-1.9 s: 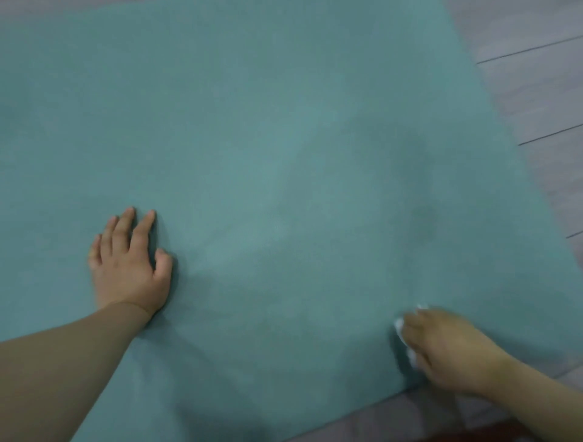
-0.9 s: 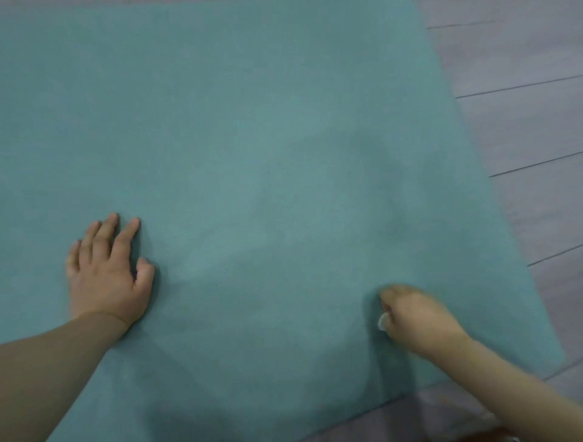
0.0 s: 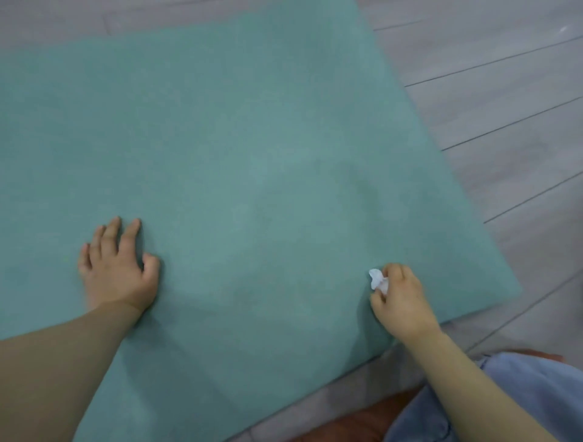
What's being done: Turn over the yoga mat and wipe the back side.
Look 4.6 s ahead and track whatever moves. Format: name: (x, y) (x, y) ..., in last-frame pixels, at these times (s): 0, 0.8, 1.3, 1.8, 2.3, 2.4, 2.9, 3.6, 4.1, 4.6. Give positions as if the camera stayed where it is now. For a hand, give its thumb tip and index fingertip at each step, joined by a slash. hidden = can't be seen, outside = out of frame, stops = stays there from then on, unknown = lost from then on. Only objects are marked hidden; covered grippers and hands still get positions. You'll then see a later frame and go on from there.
green yoga mat: (187, 196) (204, 217) (198, 237) (171, 209) (175, 187) stops
crumpled white wipe: (379, 281) (383, 331) (426, 372) (402, 377) (380, 350) (383, 337) (339, 210) (364, 184) (334, 205) (265, 245)
left hand: (147, 256)/(131, 226) (300, 341)/(287, 293) (321, 378)/(327, 333) (176, 381)/(211, 340) (213, 289)/(202, 254) (218, 272)/(206, 241) stops
right hand: (380, 290)/(385, 285) (398, 334)/(393, 332) (443, 371)/(441, 373) (421, 374)/(413, 373) (395, 350)/(389, 351) (398, 336)/(396, 336) (350, 209)/(349, 206) (375, 191)/(364, 186) (343, 212)/(337, 213) (276, 242)/(277, 249)

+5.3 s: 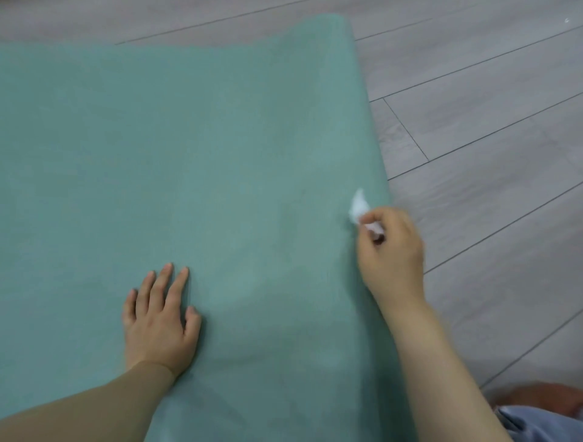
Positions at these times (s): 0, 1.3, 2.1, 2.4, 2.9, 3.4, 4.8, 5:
crumpled white wipe: (363, 212) (243, 324) (426, 303) (384, 288) (267, 344) (367, 309) (292, 375) (362, 379)
right hand: (368, 231)/(364, 224) (266, 346)/(249, 327) (437, 315)/(433, 305) (383, 307)/(382, 300) (280, 371)/(265, 360) (374, 332)/(365, 317) (300, 408)/(288, 397) (376, 398)/(364, 388)

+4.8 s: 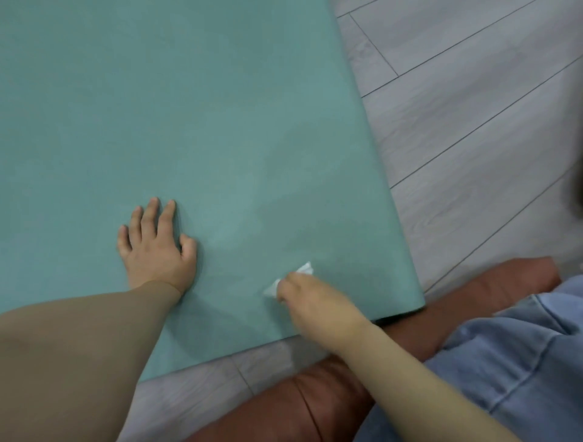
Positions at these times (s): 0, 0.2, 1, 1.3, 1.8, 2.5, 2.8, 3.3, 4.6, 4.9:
crumpled white wipe: (288, 278) (350, 274) (362, 290) (323, 312) (325, 305) (266, 263) (285, 143) (305, 223) (352, 125) (389, 257)
right hand: (298, 303)/(287, 295) (364, 286)/(352, 281) (377, 291)/(365, 280) (335, 319)/(328, 315) (347, 328)/(333, 323) (277, 269)/(271, 263) (295, 134)/(295, 142) (302, 209)/(306, 219) (364, 122)/(364, 121) (405, 256)/(400, 259)

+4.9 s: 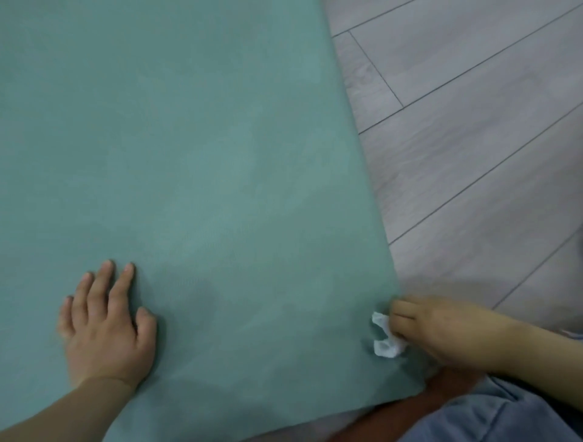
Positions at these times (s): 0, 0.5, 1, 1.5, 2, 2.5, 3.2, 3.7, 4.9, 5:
green yoga mat: (114, 187) (114, 187) (114, 187) (84, 210) (46, 249) outside outside (19, 210) (116, 190) (113, 200)
crumpled white wipe: (387, 335) (374, 215) (395, 346) (401, 371) outside hidden outside outside outside outside
left hand: (143, 308)/(122, 269) (140, 310)/(122, 270) (140, 311)/(124, 269) (144, 309)/(125, 266) (196, 364)/(208, 334) outside outside/(316, 338) unknown
right hand: (406, 339)/(400, 339) (379, 224)/(378, 222) (370, 343)/(399, 345) (414, 373)/(399, 364) outside/(342, 389) unknown

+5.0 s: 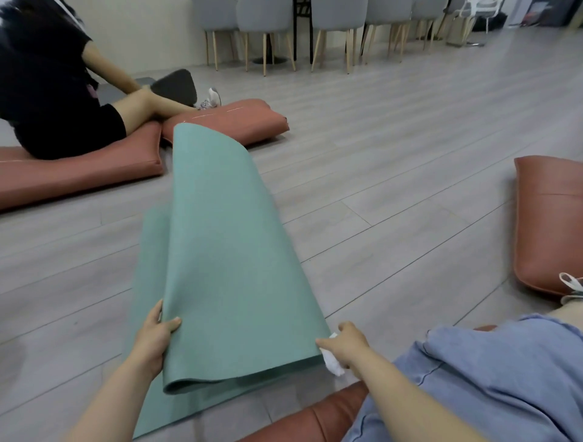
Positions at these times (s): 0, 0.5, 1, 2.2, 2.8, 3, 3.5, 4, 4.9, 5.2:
green yoga mat: (230, 272) (220, 287) (218, 282) (314, 239) (273, 253) (256, 260) (248, 265) (248, 258) (253, 257) (258, 237)
crumpled white wipe: (332, 360) (331, 342) (334, 357) (427, 231) (401, 306) (388, 314) (356, 319) (371, 330) (373, 291) (375, 297)
left hand: (179, 321)/(175, 300) (180, 380)/(176, 368) (180, 373)/(175, 363) (288, 309)/(291, 300) (201, 335)/(205, 321) (177, 361)/(179, 345) (192, 351)/(166, 358) (250, 339)/(224, 321) (264, 361)/(232, 327) (292, 340)/(257, 314)
right hand: (317, 342)/(338, 331) (339, 321)/(338, 331) (306, 325)/(314, 342) (414, 225)/(424, 236) (381, 290)/(399, 285) (364, 296)/(390, 296) (337, 305)/(351, 315) (342, 314)/(351, 324) (370, 278)/(372, 275) (367, 231)/(363, 222)

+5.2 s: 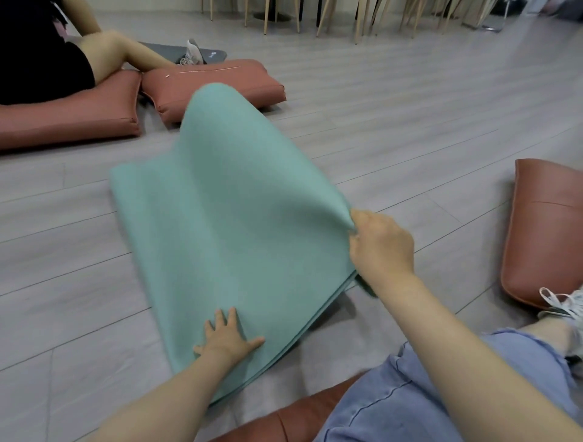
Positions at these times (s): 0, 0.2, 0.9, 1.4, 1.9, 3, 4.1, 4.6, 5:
green yoga mat: (237, 223) (248, 213) (265, 231) (268, 230) (265, 227) (253, 230) stops
crumpled white wipe: (358, 302) (358, 306) (360, 319) (333, 332) (317, 299) (153, 293) (177, 249) (118, 268) (255, 246)
left hand: (265, 338)/(230, 306) (263, 351)/(237, 311) (243, 348)/(222, 321) (199, 348)/(171, 324) (137, 333)/(136, 316) (122, 355)/(124, 327) (122, 369)/(142, 339) stops
right hand: (359, 234)/(356, 224) (352, 259)/(358, 227) (360, 293)/(355, 295) (325, 310)/(326, 305) (314, 306)/(308, 294) (155, 302)/(150, 299) (181, 253)/(178, 255) (120, 273)/(121, 276) (253, 244)/(259, 251)

